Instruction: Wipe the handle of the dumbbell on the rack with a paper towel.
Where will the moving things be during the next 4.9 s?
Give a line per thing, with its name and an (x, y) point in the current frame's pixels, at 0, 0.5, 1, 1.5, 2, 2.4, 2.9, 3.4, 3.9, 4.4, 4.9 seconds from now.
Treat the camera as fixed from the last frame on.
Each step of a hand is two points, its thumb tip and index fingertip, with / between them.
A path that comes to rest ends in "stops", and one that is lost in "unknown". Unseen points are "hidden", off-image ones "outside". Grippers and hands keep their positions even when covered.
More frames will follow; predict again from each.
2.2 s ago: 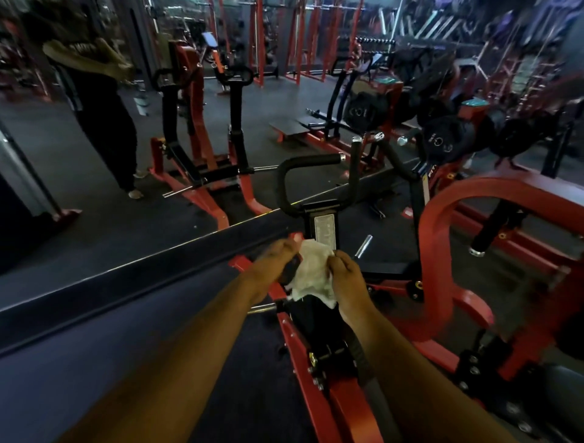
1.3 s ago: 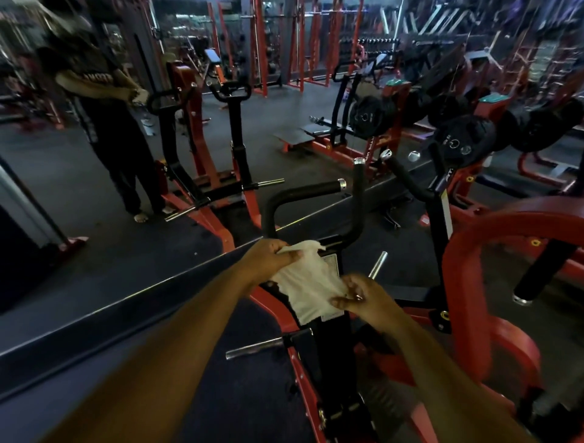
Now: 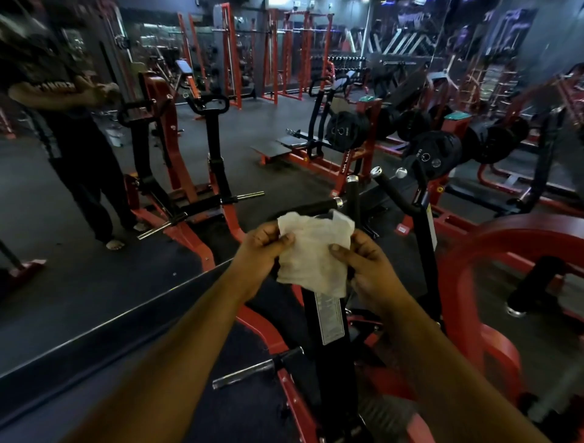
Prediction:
white paper towel: (314, 253) (314, 252) (278, 253) (267, 265) (288, 244) (323, 217) (300, 207) (298, 201) (302, 201) (321, 197) (317, 202)
left hand: (291, 238)/(299, 233) (275, 222)/(293, 228) (271, 242)/(295, 221) (258, 247)/(269, 259) (267, 230)/(282, 231) (292, 216)/(295, 201) (275, 231)/(282, 209) (276, 231)/(285, 213) (276, 232)/(285, 212) (275, 231)/(285, 214) (275, 234)/(280, 210)
right hand: (333, 247)/(331, 235) (344, 255)/(346, 246) (318, 234)/(319, 219) (272, 248)/(273, 248) (313, 232)/(305, 229) (331, 212)/(334, 216) (292, 220)/(289, 205) (293, 211)/(288, 203) (298, 213)/(293, 200) (309, 204)/(305, 202) (304, 216)/(311, 203)

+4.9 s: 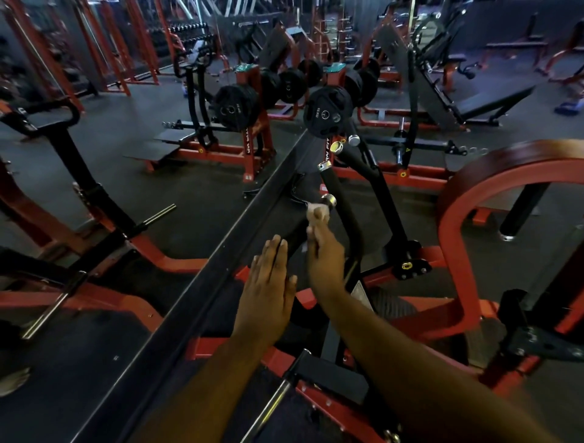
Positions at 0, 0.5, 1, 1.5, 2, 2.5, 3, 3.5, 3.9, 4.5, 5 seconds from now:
white paper towel: (318, 212) (321, 197) (317, 200) (291, 261) (315, 304) (319, 298) (333, 282) (358, 207) (331, 161) (359, 183) (351, 219)
left hand: (291, 276)/(281, 242) (283, 302)/(272, 265) (283, 309)/(272, 272) (245, 248)/(245, 225) (302, 248)/(298, 219) (295, 250)/(294, 224) (295, 249)/(294, 224) (323, 229)/(314, 195) (323, 221)/(318, 191) stops
right hand: (310, 235)/(308, 214) (310, 208)/(301, 205) (302, 213)/(295, 206) (299, 290)/(282, 264) (325, 329)/(310, 306) (325, 327)/(313, 307) (331, 309)/(323, 285) (365, 218)/(365, 198) (342, 174)/(329, 160) (365, 195)/(354, 182) (364, 240)/(345, 224)

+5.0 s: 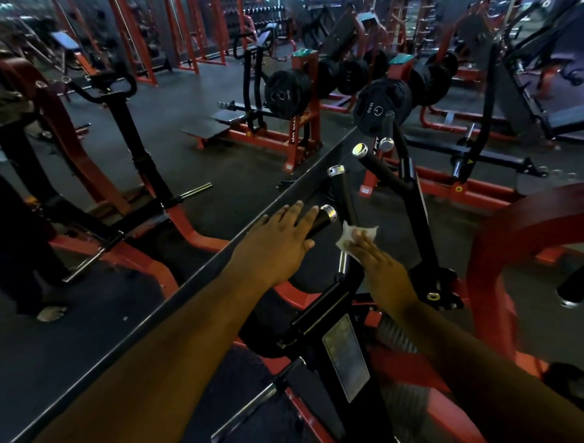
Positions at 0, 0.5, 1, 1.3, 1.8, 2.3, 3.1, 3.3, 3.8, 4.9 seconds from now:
white paper towel: (356, 237) (341, 169) (350, 257) (369, 192) (354, 197) (374, 264) (372, 256) (342, 194) (353, 275) (348, 275)
right hand: (368, 266)/(347, 242) (348, 191)/(332, 179) (366, 274)/(341, 267) (384, 208)/(377, 186) (354, 207)/(345, 193) (380, 272)/(372, 275) (385, 274)/(376, 244) (365, 215)/(344, 190) (375, 287)/(347, 270) (359, 296)/(337, 273)

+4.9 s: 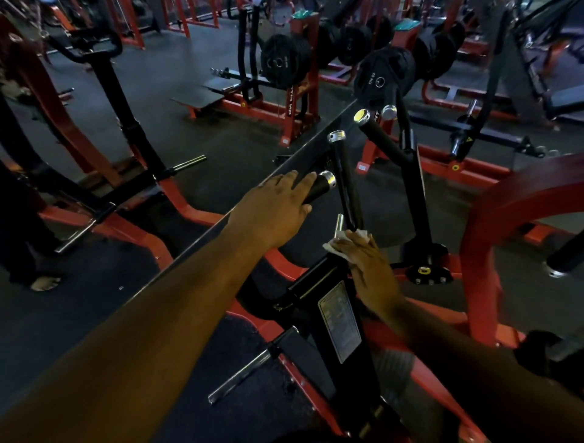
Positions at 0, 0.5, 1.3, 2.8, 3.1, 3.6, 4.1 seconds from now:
white paper towel: (345, 243) (362, 218) (364, 244) (363, 222) (340, 235) (343, 224) (341, 225)
right hand: (355, 263)/(334, 241) (366, 238)/(359, 222) (367, 229)/(352, 241) (389, 189)/(343, 211) (376, 193)/(339, 220) (378, 182)/(338, 214) (371, 189)/(340, 216)

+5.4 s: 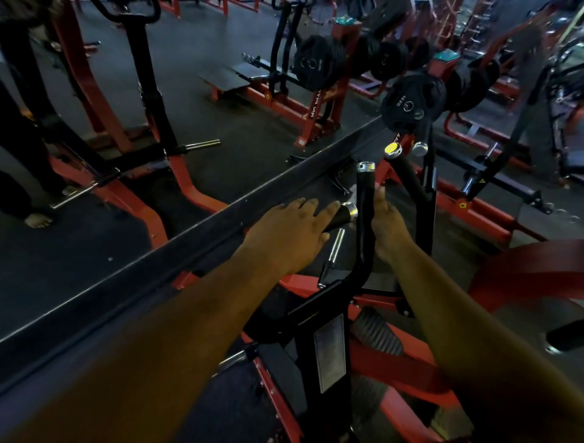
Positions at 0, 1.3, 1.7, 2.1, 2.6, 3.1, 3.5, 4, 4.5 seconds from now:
white paper towel: (353, 196) (366, 236) (364, 215) (366, 245) (356, 287) (357, 284) (366, 188) (371, 288) (379, 200)
right hand: (378, 185)/(351, 195) (382, 251)/(361, 226) (357, 249)/(348, 237) (375, 264)/(354, 246) (353, 304)/(348, 277) (356, 294)/(353, 270) (370, 185)/(370, 165) (373, 296)/(372, 275) (374, 207)/(363, 210)

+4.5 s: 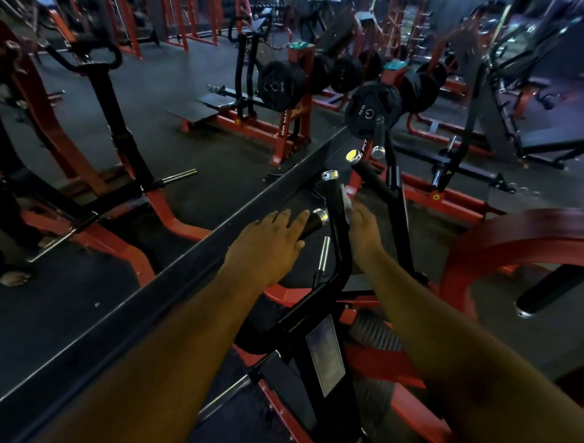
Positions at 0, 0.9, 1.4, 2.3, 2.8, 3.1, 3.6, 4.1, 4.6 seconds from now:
white paper towel: (347, 203) (345, 261) (341, 196) (323, 199) (346, 187) (346, 253) (300, 218) stops
left hand: (301, 238)/(304, 205) (302, 239)/(306, 205) (300, 239)/(305, 208) (303, 237)/(306, 204) (303, 237)/(306, 204) (302, 237)/(306, 204) (258, 269)/(260, 233) (243, 300)/(235, 253) (243, 299)/(236, 254)
right hand: (343, 209)/(334, 213) (352, 288)/(333, 260) (347, 211)/(339, 189) (340, 174)/(326, 191) (351, 183)/(340, 193) (351, 249)/(340, 260) (302, 232)/(300, 213) (292, 228)/(289, 215) (289, 229)/(288, 215)

